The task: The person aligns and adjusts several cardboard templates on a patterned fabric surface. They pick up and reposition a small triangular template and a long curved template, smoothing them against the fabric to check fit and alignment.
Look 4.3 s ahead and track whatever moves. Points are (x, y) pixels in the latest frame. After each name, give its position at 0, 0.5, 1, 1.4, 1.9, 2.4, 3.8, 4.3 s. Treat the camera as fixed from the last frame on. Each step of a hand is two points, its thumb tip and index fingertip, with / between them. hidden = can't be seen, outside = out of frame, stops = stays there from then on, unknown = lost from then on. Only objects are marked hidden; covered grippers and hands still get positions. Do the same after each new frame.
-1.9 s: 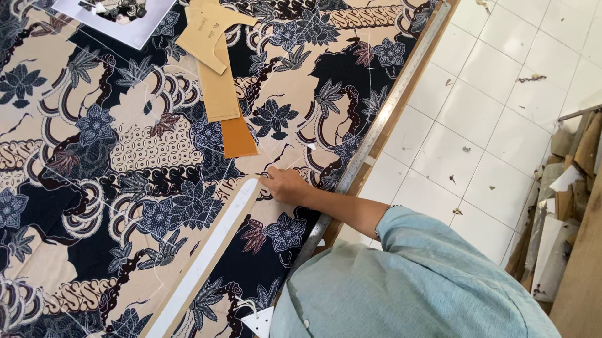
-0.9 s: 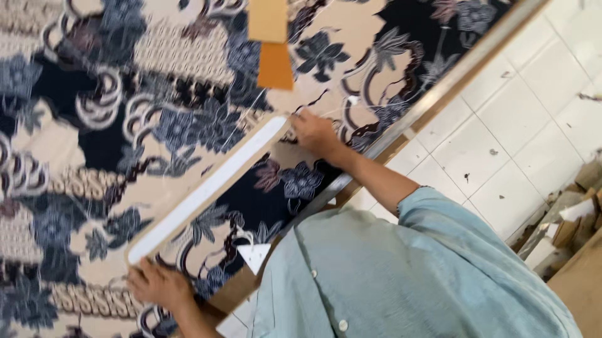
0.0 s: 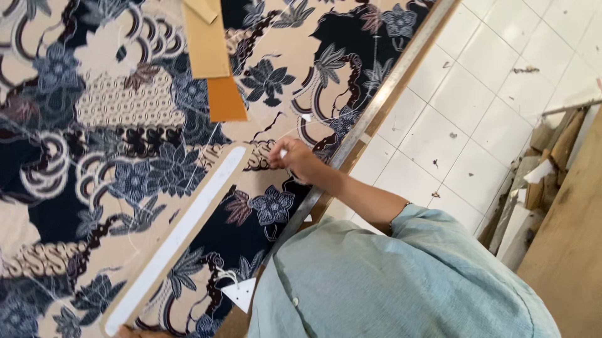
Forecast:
small white tailor's chalk: (283, 153) (271, 181) (260, 178) (260, 185) (261, 187) (261, 193) (273, 207) hidden
right hand: (277, 162)/(275, 155) (270, 184)/(265, 181) (261, 181)/(256, 183) (261, 188)/(256, 184) (262, 190)/(259, 186) (262, 198)/(259, 192) (272, 205)/(272, 202) (245, 183)/(236, 173)

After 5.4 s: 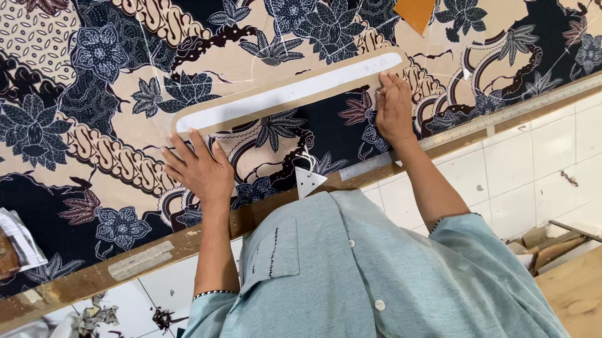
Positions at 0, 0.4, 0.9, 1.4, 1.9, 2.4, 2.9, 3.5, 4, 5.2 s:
left hand: (216, 145)/(191, 131) (219, 142)/(195, 128) (241, 132)/(211, 119) (239, 136)/(219, 119) (242, 135)/(226, 120) (242, 136)/(222, 120) (240, 134)/(220, 116) (246, 132)/(235, 113) (247, 130)/(235, 112) (342, 110)/(338, 89)
right hand: (379, 92)/(383, 76) (379, 93)/(382, 76) (365, 74)/(365, 72) (188, 129)/(173, 129) (181, 138)/(171, 142) (178, 127)/(167, 127) (202, 104)/(191, 101) (234, 103)/(227, 100) (336, 58)/(326, 54) (374, 88)/(367, 82)

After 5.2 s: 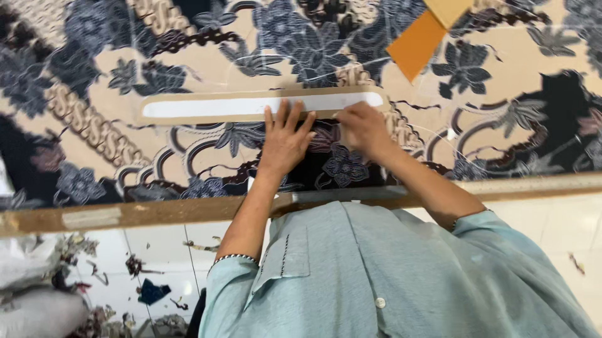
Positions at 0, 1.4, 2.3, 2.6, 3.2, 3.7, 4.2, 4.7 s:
small white tailor's chalk: (336, 115) hidden hidden hidden hidden hidden (390, 95) (392, 104)
left hand: (313, 135)/(313, 114) (316, 134)/(317, 111) (315, 134)/(317, 113) (314, 132)/(317, 111) (325, 118)/(339, 100) (346, 116)/(347, 108) (353, 116)/(370, 100) (352, 112)/(375, 99)
right hand: (346, 124)/(338, 117) (330, 99)/(330, 97) (297, 103)/(298, 96) (366, 95)/(361, 89) (370, 93)/(365, 84) (385, 97)/(380, 89) (394, 94)/(391, 88) (391, 116)/(391, 116)

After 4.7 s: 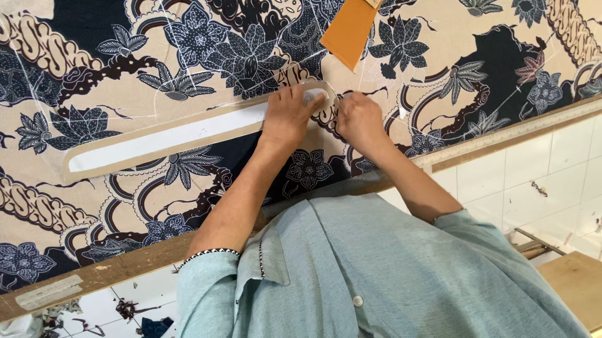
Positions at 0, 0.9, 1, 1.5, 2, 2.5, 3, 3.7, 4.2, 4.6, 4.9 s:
small white tailor's chalk: (339, 97) (260, 168) (218, 175) (148, 172) (76, 168) hidden hidden hidden (275, 120) hidden hidden
left hand: (301, 113)/(322, 94) (116, 161)/(124, 146) (105, 158)/(119, 142) (113, 162)/(132, 135) (97, 146)/(136, 136) (118, 145)/(134, 137) (121, 143)/(122, 141) (170, 143)/(185, 132) (165, 147)/(194, 132) (247, 127)/(260, 112) (251, 122)/(266, 108)
right hand: (342, 109)/(341, 109) (263, 170)/(262, 163) (222, 175)/(220, 171) (117, 181)/(101, 178) (78, 179)/(70, 179) (110, 178)/(99, 176) (206, 145)/(192, 146) (192, 153)/(182, 153) (283, 125)/(273, 123) (279, 126)/(270, 125) (275, 126)/(269, 127)

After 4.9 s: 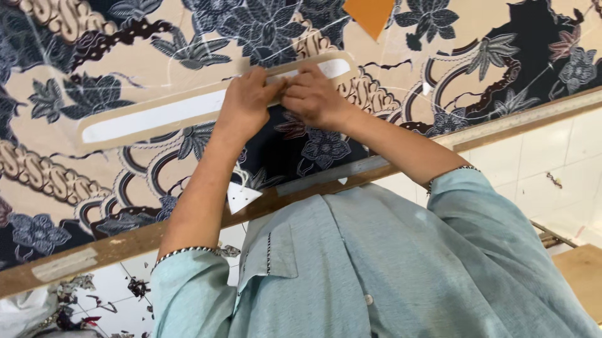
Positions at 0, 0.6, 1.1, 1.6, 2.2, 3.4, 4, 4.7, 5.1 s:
long white and tan cardboard template: (214, 102) (214, 102) (218, 107) (232, 175) (267, 170) (246, 145) (245, 141) (238, 134) (239, 136)
small white tailor's chalk: hidden hidden (411, 98) (366, 164) (378, 161) hidden hidden hidden hidden
left hand: (268, 96)/(284, 81) (262, 100)/(296, 81) (255, 98)/(264, 71) (271, 174)/(286, 163) (161, 192)/(166, 177) (120, 174)/(115, 178) (123, 176)/(115, 179) (123, 169)/(112, 177) (123, 170)/(112, 177)
right hand: (293, 101)/(287, 101) (385, 59)/(381, 59) (412, 95)/(414, 97) (366, 165)/(369, 162) (378, 159)/(380, 159) (373, 114)/(375, 115) (368, 110)/(371, 110) (365, 101)/(369, 103) (366, 119)/(368, 120)

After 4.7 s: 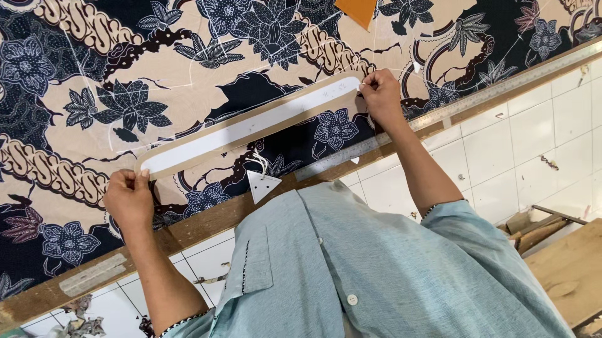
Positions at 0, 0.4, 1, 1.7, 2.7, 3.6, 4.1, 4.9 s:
small white tailor's chalk: hidden hidden hidden hidden (416, 93) hidden hidden (358, 75)
left hand: (145, 171)/(135, 180) (145, 173)/(136, 181) (146, 171)/(136, 177) (147, 170)/(137, 178) (270, 121)/(272, 111) (337, 107)/(346, 91) (341, 107)/(350, 86) (346, 106)/(357, 84)
right hand: (362, 85)/(366, 86) (366, 98)/(368, 99) (358, 109)/(359, 93) (361, 110)/(362, 94) (420, 93)/(423, 94) (350, 75)/(345, 69) (353, 79)/(349, 73) (365, 76)/(365, 72)

